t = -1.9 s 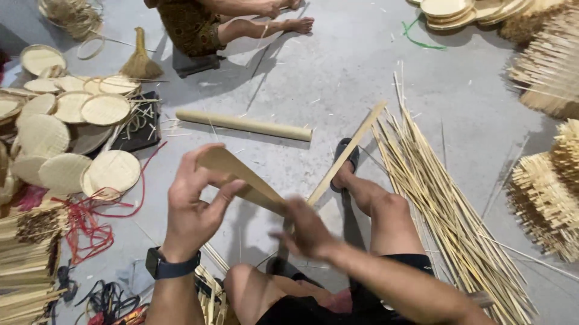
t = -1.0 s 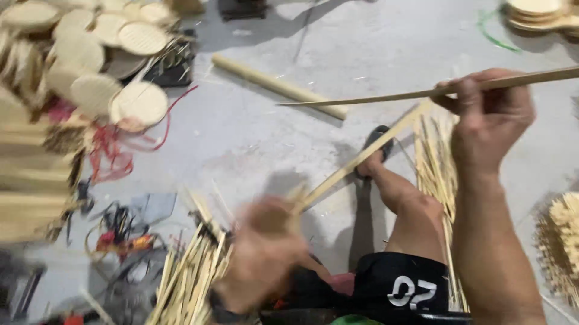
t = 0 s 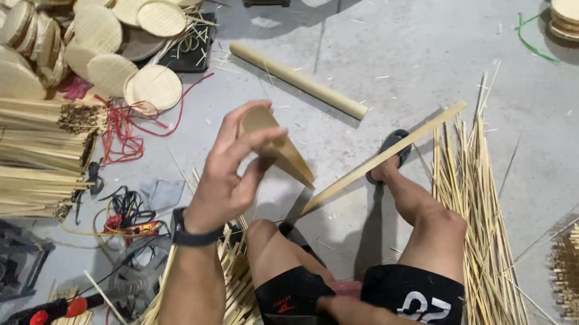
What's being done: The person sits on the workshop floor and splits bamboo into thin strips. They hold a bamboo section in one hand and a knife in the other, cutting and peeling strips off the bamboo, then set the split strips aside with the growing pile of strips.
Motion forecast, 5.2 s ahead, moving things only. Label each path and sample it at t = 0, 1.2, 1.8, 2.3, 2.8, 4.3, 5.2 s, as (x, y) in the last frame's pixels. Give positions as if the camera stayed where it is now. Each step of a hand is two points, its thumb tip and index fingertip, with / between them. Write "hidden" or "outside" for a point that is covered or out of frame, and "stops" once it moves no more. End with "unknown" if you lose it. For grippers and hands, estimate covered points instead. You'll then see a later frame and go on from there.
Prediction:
knife with long black handle: hidden (346, 252) (350, 256) (340, 237) (343, 258) (340, 263) (340, 251)
curved half-tube bamboo section: (279, 147) (312, 182) (318, 181) (305, 176) (311, 186) (310, 198) (308, 189)
left hand: (271, 158)/(281, 131) (303, 205)/(313, 193) (304, 207)/(299, 203) (293, 194)/(286, 188) (302, 210)/(303, 200) (302, 219)/(306, 212) (291, 214)/(292, 206)
right hand: (293, 172)/(285, 172) (330, 248)/(322, 180) (331, 257)/(320, 190) (318, 222)/(312, 169) (327, 255)/(330, 177) (325, 260)/(334, 182) (325, 253)/(324, 181)

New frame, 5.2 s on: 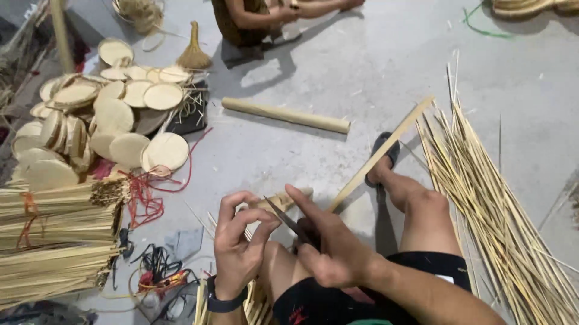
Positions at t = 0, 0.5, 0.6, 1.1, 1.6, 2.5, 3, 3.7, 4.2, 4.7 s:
knife with long black handle: (312, 244) (310, 255) (310, 254) (313, 252) (316, 262) (320, 252) (313, 250) (312, 271) (315, 258) (307, 264)
curved half-tube bamboo section: (280, 201) (283, 210) (283, 209) (285, 214) (290, 216) (288, 210) (290, 211) (289, 226) (286, 214) (287, 223)
left hand: (272, 226)/(269, 217) (283, 229)/(278, 222) (280, 231)/(275, 226) (272, 233)/(269, 226) (290, 235)/(286, 229) (279, 235)/(272, 229) (281, 232)/(278, 231) (281, 240)/(277, 240) (270, 233)/(267, 227) (277, 237)/(275, 233)
right hand: (307, 253)/(291, 191) (305, 259)/(296, 191) (306, 261)/(294, 192) (305, 247)/(295, 195) (311, 267)/(303, 194) (307, 244)/(299, 188) (314, 263)/(299, 197) (313, 275)/(303, 201) (308, 262)/(293, 202) (307, 271)/(297, 199)

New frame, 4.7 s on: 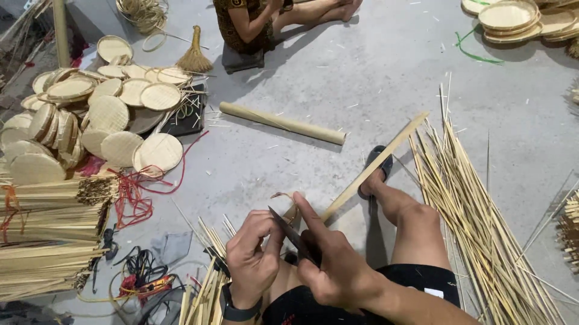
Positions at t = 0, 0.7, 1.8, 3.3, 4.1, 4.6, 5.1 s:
knife with long black handle: (309, 255) (314, 239) (316, 264) (320, 254) (331, 250) (345, 250) (313, 264)
curved half-tube bamboo section: (291, 214) (288, 201) (284, 211) (279, 202) (273, 187) (211, 179) (133, 169)
left hand: (280, 227)/(279, 222) (274, 221)/(274, 213) (275, 228)/(273, 228) (285, 225)/(279, 219) (288, 211)/(270, 196) unknown
right hand: (308, 262)/(303, 191) (315, 251)/(301, 191) (312, 262)/(297, 196) (312, 261)/(298, 190) (301, 229)/(294, 190) (313, 228)/(310, 202) (303, 268)/(289, 248)

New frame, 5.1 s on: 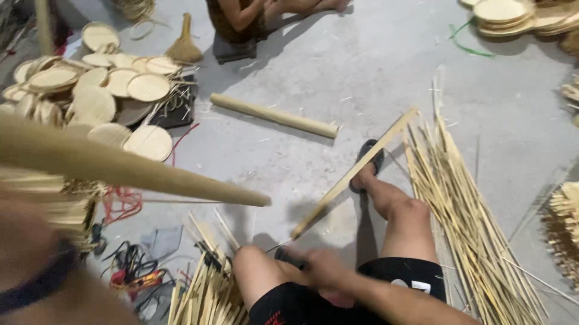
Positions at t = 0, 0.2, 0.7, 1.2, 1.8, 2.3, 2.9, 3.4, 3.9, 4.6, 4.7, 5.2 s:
knife with long black handle: (312, 266) hidden hidden hidden hidden hidden (365, 311) stops
curved half-tube bamboo section: (127, 170) (166, 133) (254, 171) (271, 186) (303, 210) (313, 209) (316, 212) (297, 191) (343, 187) (380, 176) (402, 177) (346, 188)
thin bamboo sliver: (172, 201) (249, 199) (304, 205) hidden hidden hidden hidden hidden hidden hidden hidden hidden
left hand: (20, 127)/(18, 113) (141, 137)/(140, 130) (270, 175)/(245, 165) (255, 186)/(243, 171) (300, 215)/(287, 194) (304, 207)/(289, 196) (310, 213)/(295, 202) (305, 180)/(297, 177) (263, 164)/(262, 165) (231, 177)/(247, 182) (217, 183)/(232, 187) (254, 186)/(265, 188)
right hand: (302, 270)/(288, 248) (283, 288)/(270, 257) (320, 198)/(311, 198) (466, 208)/(463, 201) (303, 220)/(296, 208) (312, 215)/(310, 204) (327, 219)/(331, 207) (342, 187)/(349, 165) (330, 170)/(334, 163) (378, 148)/(379, 143) (392, 148)/(393, 145) (337, 167)/(336, 163)

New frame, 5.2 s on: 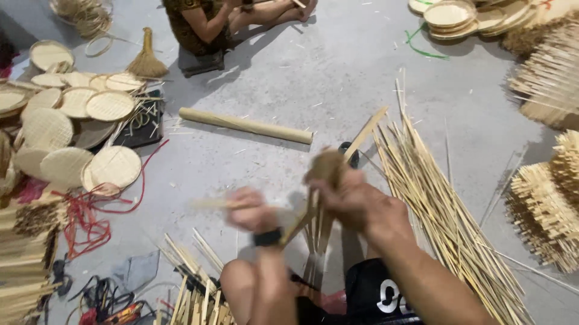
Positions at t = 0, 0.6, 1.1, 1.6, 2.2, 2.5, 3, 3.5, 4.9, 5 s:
curved half-tube bamboo section: (322, 199) (327, 193) (296, 210) (298, 210) (285, 209) (245, 223) (276, 201) (244, 219) (275, 203) (276, 207)
left hand: (227, 206)/(239, 207) (269, 202)/(269, 193) (308, 216)/(307, 208) (309, 218)/(308, 211) (294, 214)/(294, 205) (252, 213)/(253, 210) (284, 199)/(287, 195) (263, 209)/(262, 209) (288, 190)/(283, 185) (284, 194)/(281, 191)
right hand: (313, 180)/(311, 175) (311, 189)/(316, 190) (290, 208)/(290, 208) (294, 213)/(299, 193) (291, 206)/(304, 201) (332, 173)/(331, 168) (289, 194)/(284, 188) (335, 168)/(330, 163) (276, 196)/(287, 188) (279, 189)/(293, 188)

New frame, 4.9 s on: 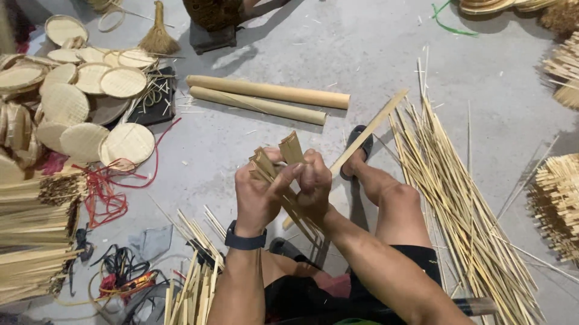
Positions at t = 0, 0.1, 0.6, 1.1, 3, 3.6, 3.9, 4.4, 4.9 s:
curved half-tube bamboo section: (285, 181) (286, 185) (217, 235) (274, 193) hidden hidden hidden hidden hidden
long wide bamboo slat: (348, 153) (348, 153) (348, 153) (348, 153) (331, 119) (258, 140) (254, 152) (275, 168) (296, 211)
left hand: (299, 168)/(294, 163) (295, 173)/(292, 169) (194, 219)/(189, 216) (306, 198)/(294, 175) unknown
right hand: (287, 173)/(299, 166) (290, 166)/(305, 166) (445, 132)/(424, 136) (310, 211)/(308, 182) (313, 173)/(313, 173) (293, 177)/(288, 162) (292, 246)/(288, 242) (270, 148)/(274, 138) (428, 94)/(432, 95)

